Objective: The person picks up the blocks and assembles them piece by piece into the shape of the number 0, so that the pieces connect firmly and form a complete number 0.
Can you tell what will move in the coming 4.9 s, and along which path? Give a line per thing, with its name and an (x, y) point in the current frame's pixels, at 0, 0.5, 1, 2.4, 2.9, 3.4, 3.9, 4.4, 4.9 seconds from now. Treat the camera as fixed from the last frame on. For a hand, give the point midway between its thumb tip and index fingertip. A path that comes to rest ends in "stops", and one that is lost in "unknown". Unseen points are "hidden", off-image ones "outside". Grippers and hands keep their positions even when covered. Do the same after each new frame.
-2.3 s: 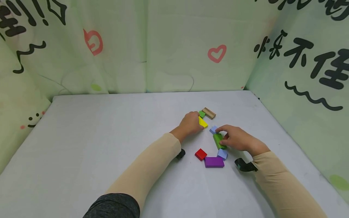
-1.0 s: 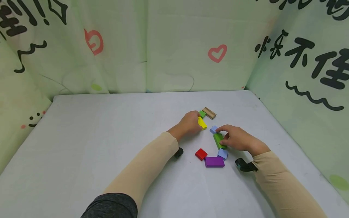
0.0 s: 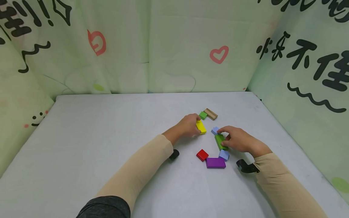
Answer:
yellow rectangular block: (201, 127) (201, 129) (202, 130) (203, 134) (203, 136) (203, 137) (202, 138) (201, 140) (198, 141)
left hand: (204, 125) (204, 127) (205, 128) (206, 132) (207, 134) (207, 135) (206, 137) (204, 138) (203, 139)

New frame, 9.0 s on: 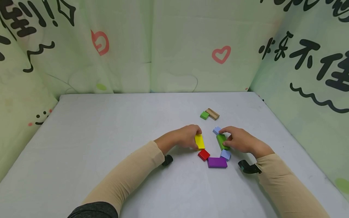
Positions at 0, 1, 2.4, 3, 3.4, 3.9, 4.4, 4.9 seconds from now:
left hand: (204, 140) (207, 133) (209, 117) stops

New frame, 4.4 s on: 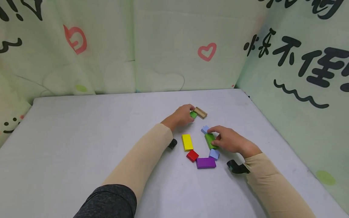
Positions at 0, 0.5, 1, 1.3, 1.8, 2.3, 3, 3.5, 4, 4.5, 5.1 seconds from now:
small green square block: (193, 114) (193, 116) (193, 117) (193, 117) (192, 117) (191, 118) (189, 119) (189, 121) (189, 124) (189, 126) (188, 128)
left hand: (198, 114) (198, 115) (198, 116) (198, 116) (197, 116) (196, 116) (194, 118) (194, 120) (194, 123) (193, 125) (193, 127)

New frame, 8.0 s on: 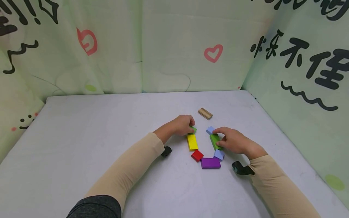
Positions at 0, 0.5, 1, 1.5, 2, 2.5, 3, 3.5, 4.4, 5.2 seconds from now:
left hand: (198, 128) (198, 128) (198, 127) (201, 130) (200, 135) (201, 141) (201, 143) stops

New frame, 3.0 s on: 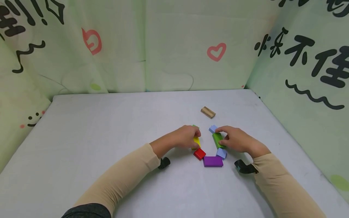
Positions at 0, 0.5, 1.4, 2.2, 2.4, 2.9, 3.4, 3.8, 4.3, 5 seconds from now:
plain wooden rectangular block: (208, 113) (208, 113) (208, 113) (208, 113) (208, 112) (207, 112) (207, 112) (205, 113) (204, 115) (203, 119)
right hand: (220, 137) (221, 133) (216, 114) (214, 112) (213, 112) (213, 111) (212, 110) (209, 111) (208, 114) (207, 117)

